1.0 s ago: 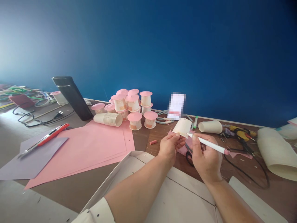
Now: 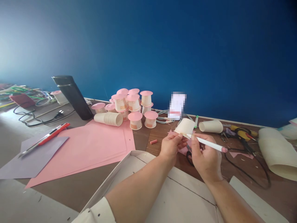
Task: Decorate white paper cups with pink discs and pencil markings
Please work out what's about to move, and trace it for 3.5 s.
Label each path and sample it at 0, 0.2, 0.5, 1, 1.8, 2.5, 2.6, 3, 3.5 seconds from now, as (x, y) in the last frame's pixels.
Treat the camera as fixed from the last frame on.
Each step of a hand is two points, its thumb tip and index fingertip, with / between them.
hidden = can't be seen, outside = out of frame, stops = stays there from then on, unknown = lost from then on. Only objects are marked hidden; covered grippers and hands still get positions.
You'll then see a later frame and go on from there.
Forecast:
left hand: (184, 132)/(184, 135) (183, 132)/(183, 135) (181, 132)/(181, 135) stops

